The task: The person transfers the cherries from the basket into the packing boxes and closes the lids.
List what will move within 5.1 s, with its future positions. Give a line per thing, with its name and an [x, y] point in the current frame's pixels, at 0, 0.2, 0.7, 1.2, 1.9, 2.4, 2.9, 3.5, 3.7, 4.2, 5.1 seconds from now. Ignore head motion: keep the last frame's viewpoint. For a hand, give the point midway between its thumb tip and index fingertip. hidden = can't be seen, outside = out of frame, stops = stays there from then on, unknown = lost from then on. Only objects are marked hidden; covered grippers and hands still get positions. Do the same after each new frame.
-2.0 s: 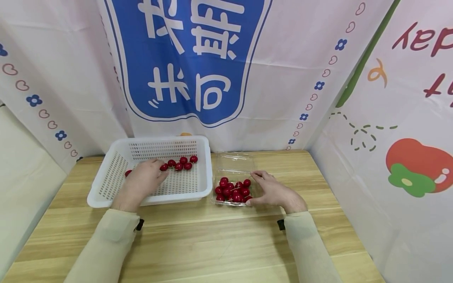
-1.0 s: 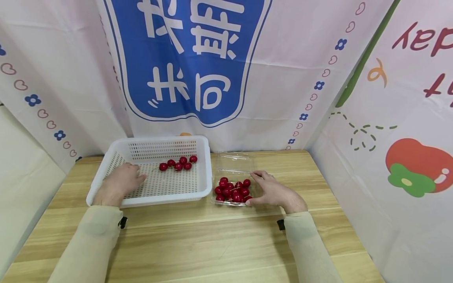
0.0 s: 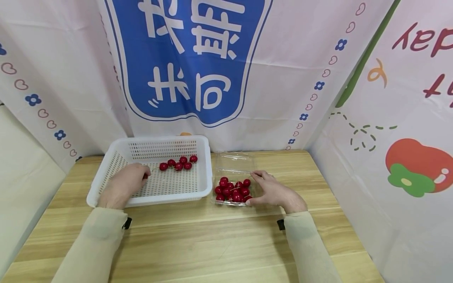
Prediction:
red cherry: [145, 176] [150, 174] [165, 172] [181, 174] hidden hidden hidden hidden hidden hidden hidden
left hand: [143, 178] [148, 176] [162, 175] [180, 174] [203, 180] [216, 187] [223, 195] [218, 186] [214, 181] [195, 171] [179, 171]

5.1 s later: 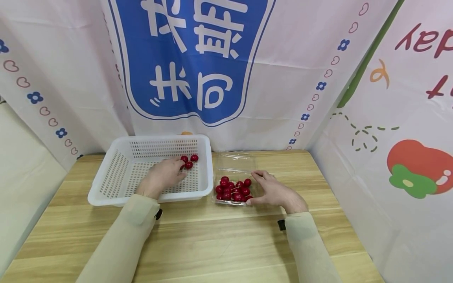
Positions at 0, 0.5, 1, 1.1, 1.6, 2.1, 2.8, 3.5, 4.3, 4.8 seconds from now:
red cherry: hidden hidden [178, 178] [178, 179] [182, 176] [189, 172] [206, 170] [228, 178] [232, 179] [235, 179]
left hand: [180, 170] [178, 172] [172, 179] [171, 181] [178, 178] [186, 175] [202, 172] [223, 180] [229, 183] [226, 176]

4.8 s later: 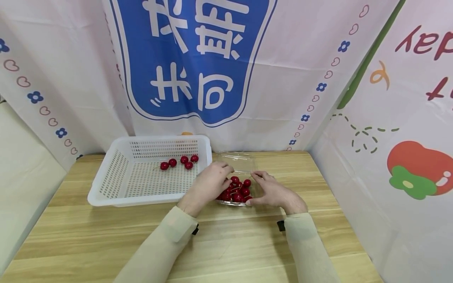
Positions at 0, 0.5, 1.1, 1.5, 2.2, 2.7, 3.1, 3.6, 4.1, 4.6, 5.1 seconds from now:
red cherry: [164, 166] [164, 166] hidden hidden hidden hidden [170, 176] [182, 172] hidden hidden hidden
left hand: [226, 176] [209, 166] [186, 163] [175, 165] [167, 173] [161, 180] [165, 177] [178, 171] [191, 170] [207, 171] [222, 179]

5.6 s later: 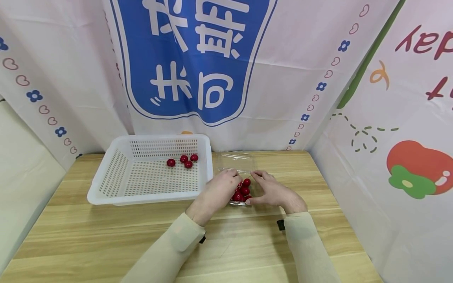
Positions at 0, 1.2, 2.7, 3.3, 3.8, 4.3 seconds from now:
red cherry: [188, 164] [188, 164] hidden hidden [189, 178] [192, 175]
left hand: [231, 183] [223, 172] [190, 167] [189, 169] [181, 181] [188, 177]

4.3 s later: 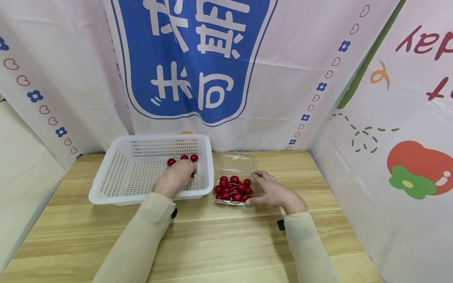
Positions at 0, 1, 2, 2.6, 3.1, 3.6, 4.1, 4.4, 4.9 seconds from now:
red cherry: [193, 175] [202, 170] [225, 181] hidden hidden hidden hidden hidden hidden
left hand: [188, 177] [199, 169] [219, 179] [223, 192] [220, 185] [208, 173] [189, 164] [182, 163] [177, 165]

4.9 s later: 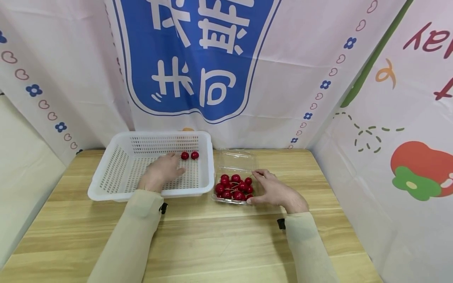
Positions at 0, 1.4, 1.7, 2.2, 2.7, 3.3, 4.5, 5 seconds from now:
red cherry: hidden [178, 170] [182, 168] [190, 162] [206, 161] [228, 173] hidden hidden
left hand: [177, 162] [174, 173] [179, 169] [187, 162] [202, 160] [224, 172] [232, 177] [215, 158]

